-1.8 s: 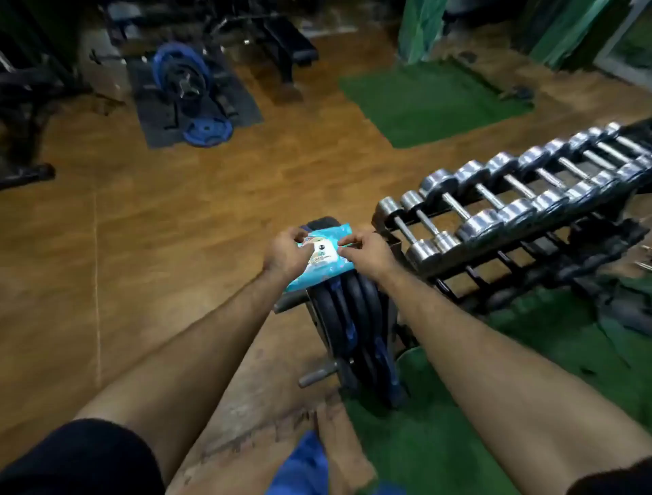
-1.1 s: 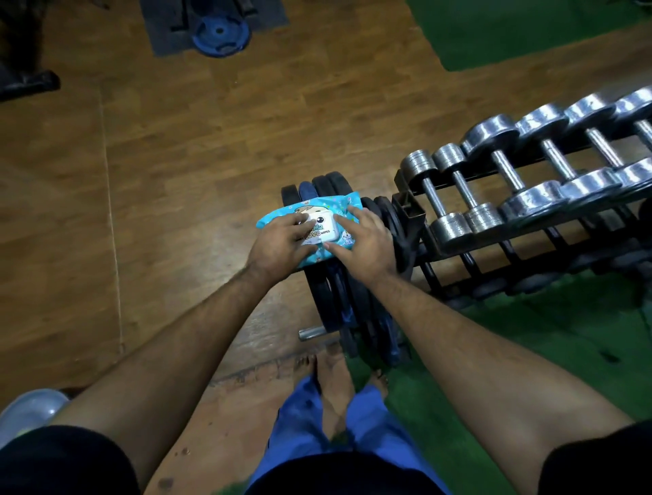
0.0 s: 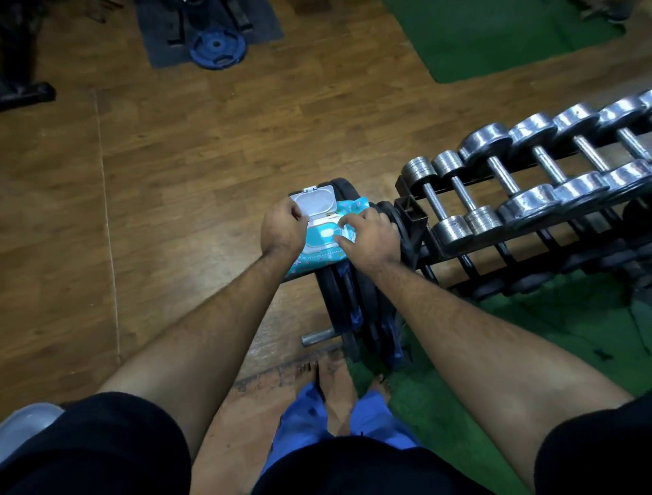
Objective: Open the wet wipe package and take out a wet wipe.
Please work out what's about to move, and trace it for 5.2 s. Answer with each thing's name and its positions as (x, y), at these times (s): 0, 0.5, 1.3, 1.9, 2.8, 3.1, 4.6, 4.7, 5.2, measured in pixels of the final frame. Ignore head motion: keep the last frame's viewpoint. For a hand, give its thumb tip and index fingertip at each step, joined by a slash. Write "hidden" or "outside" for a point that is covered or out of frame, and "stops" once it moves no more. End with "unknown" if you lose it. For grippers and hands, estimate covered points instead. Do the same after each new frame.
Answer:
white wet wipe: hidden hidden hidden hidden (330, 225) (330, 228) (305, 226) (303, 227) (295, 219)
left hand: (301, 217)/(299, 218) (324, 235)/(326, 229) (324, 232)/(325, 242) (326, 234)/(327, 239) (321, 232)/(323, 234) (326, 231)/(327, 229) (283, 205)/(289, 209) (277, 204)/(284, 208) (263, 188)/(270, 189)

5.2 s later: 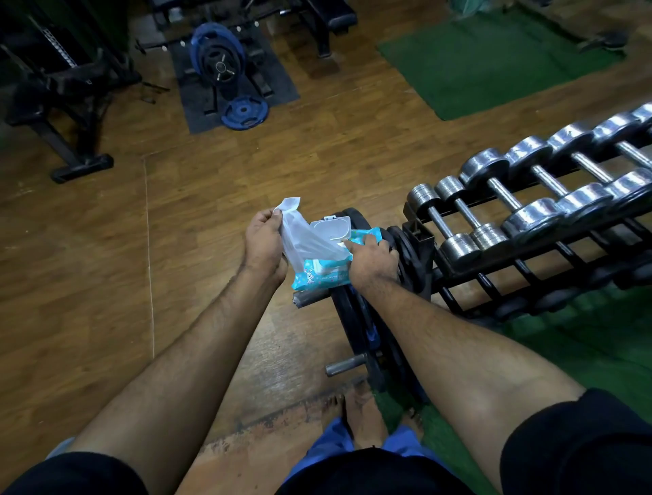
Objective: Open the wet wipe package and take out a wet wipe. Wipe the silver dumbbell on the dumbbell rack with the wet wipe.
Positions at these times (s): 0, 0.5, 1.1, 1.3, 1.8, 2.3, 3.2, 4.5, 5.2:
white wet wipe: (306, 239) (306, 238) (288, 219) (279, 206) (286, 224) (337, 256) (377, 298) (438, 243) (524, 229)
left hand: (278, 215)/(284, 215) (277, 213)/(283, 215) (262, 186)/(261, 183) (250, 170)/(250, 171) (275, 184)/(283, 187) (308, 230)/(305, 221) (366, 265)/(376, 258) (424, 227)/(422, 226) (506, 210)/(506, 212)
right hand: (352, 262)/(350, 238) (339, 262)/(345, 241) (342, 265)/(347, 245) (344, 262)/(347, 245) (301, 253)/(299, 239) (353, 248)/(362, 265) (385, 269)/(373, 280) (445, 250)/(441, 251) (526, 222)/(519, 219)

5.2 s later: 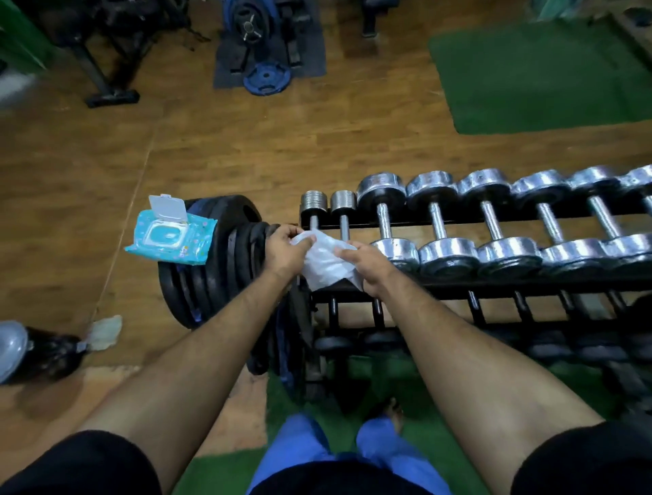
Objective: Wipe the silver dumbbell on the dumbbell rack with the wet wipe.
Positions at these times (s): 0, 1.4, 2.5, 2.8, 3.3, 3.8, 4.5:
white wet wipe: (326, 261) (329, 234) (308, 216) (304, 227) (304, 229) (306, 229) (310, 234)
left hand: (311, 237)/(306, 239) (315, 230)/(318, 227) (304, 236)/(303, 233) (305, 244)/(303, 241) (310, 246)/(306, 244) stops
right hand: (335, 255)/(331, 250) (341, 231)/(338, 224) (320, 216)/(313, 215) (323, 229)/(313, 232) (325, 226)/(312, 229) (325, 232)/(310, 224) (331, 235)/(307, 241)

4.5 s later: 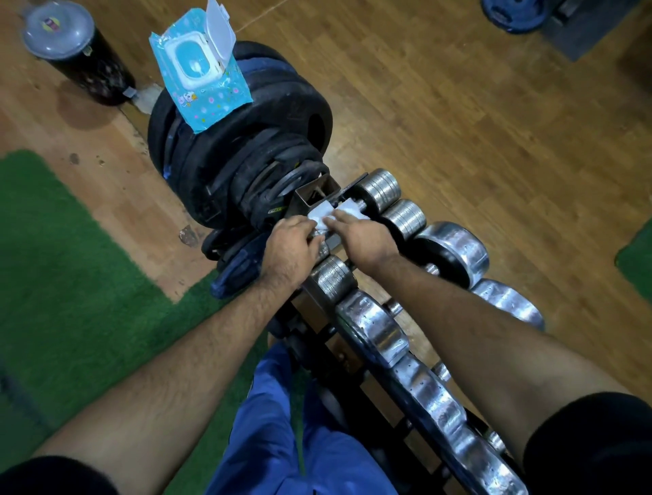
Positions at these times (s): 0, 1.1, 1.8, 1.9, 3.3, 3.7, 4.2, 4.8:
white wet wipe: (334, 213) (335, 215) (356, 209) (355, 209) (324, 221) (326, 225) (345, 211) (349, 231)
right hand: (352, 237)/(324, 216) (344, 226)/(340, 213) (361, 204)/(361, 213) (357, 207)/(357, 216) (332, 223)/(332, 221) (332, 231)/(330, 229) (347, 211)/(345, 214) (350, 227)/(352, 231)

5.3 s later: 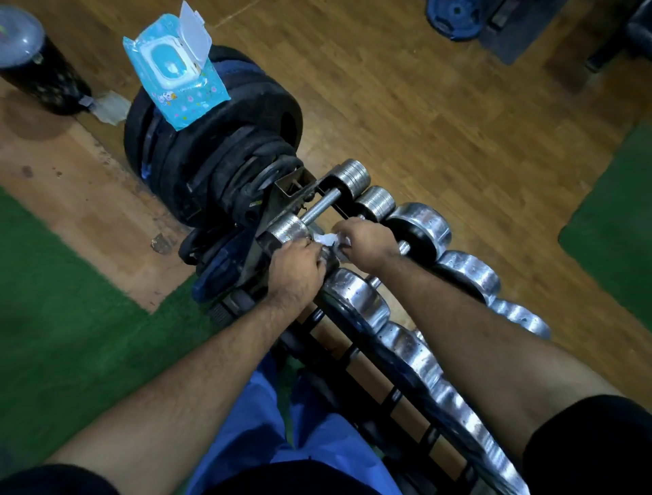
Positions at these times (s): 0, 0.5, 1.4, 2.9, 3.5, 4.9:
white wet wipe: (329, 241) (324, 238) (330, 238) (324, 206) (321, 237) (356, 214)
right hand: (341, 243)/(336, 230) (334, 246)/(328, 228) (345, 237)/(339, 232) (338, 218)/(331, 211) (333, 248)/(328, 243) (368, 232)/(351, 220)

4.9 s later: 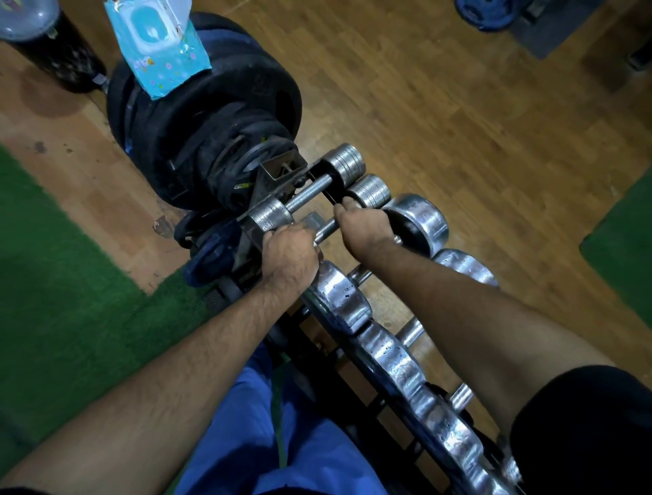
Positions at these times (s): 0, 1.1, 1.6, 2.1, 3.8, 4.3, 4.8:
white wet wipe: (346, 202) (354, 223) (350, 216) (340, 215) hidden hidden (323, 232)
left hand: (316, 245)/(311, 238) (317, 245)/(312, 232) (318, 244)/(313, 232) (312, 247)/(311, 234) (301, 248)/(299, 228) (304, 247)/(301, 231) (303, 248)/(301, 234)
right hand: (358, 223)/(342, 208) (342, 221)/(341, 225) (353, 218)/(342, 216) (348, 201)/(356, 204) unknown

